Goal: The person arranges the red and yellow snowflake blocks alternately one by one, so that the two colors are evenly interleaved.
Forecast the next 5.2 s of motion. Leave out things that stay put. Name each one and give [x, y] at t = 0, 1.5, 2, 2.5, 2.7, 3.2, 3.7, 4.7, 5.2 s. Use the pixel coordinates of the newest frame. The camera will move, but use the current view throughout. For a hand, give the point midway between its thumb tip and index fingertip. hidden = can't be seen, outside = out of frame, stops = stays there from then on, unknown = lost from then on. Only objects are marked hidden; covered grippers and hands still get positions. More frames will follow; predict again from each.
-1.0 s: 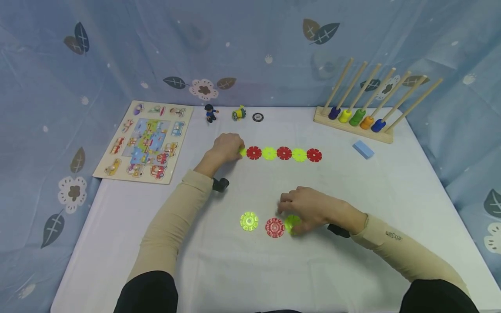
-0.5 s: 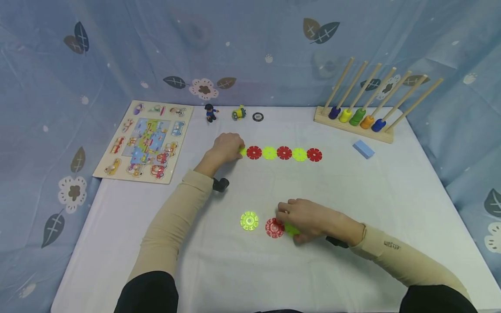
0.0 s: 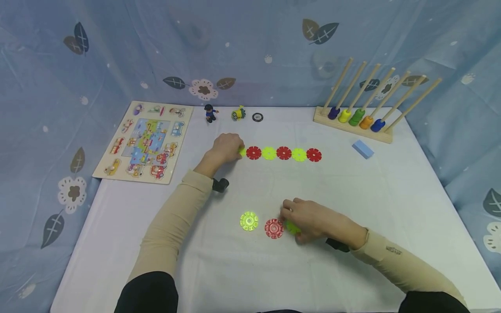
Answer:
yellow snowflake block: [294, 226] [330, 157] stops
red snowflake block: [274, 229] [274, 229] [274, 229] [274, 229] [274, 229] [274, 229] [273, 234] [318, 198] [350, 178]
right hand: [290, 231] [330, 159] [327, 158] [305, 175] [290, 197] [274, 233] [271, 242] [317, 202] [348, 181]

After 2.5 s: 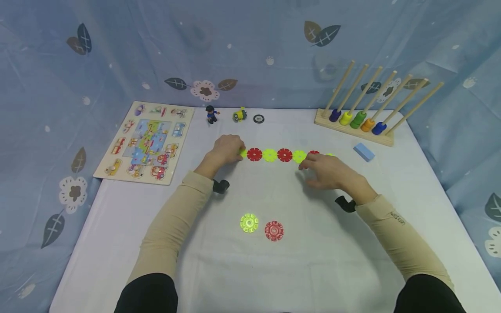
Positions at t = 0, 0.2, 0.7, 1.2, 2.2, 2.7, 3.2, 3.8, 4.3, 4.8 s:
red snowflake block: [274, 230] [274, 230] [274, 231] [273, 236] [319, 200] [351, 180] [350, 166] stops
right hand: [306, 177] [290, 198] [274, 234] [271, 244] [318, 204] [349, 184] [349, 168] [345, 164] [302, 187] [258, 221]

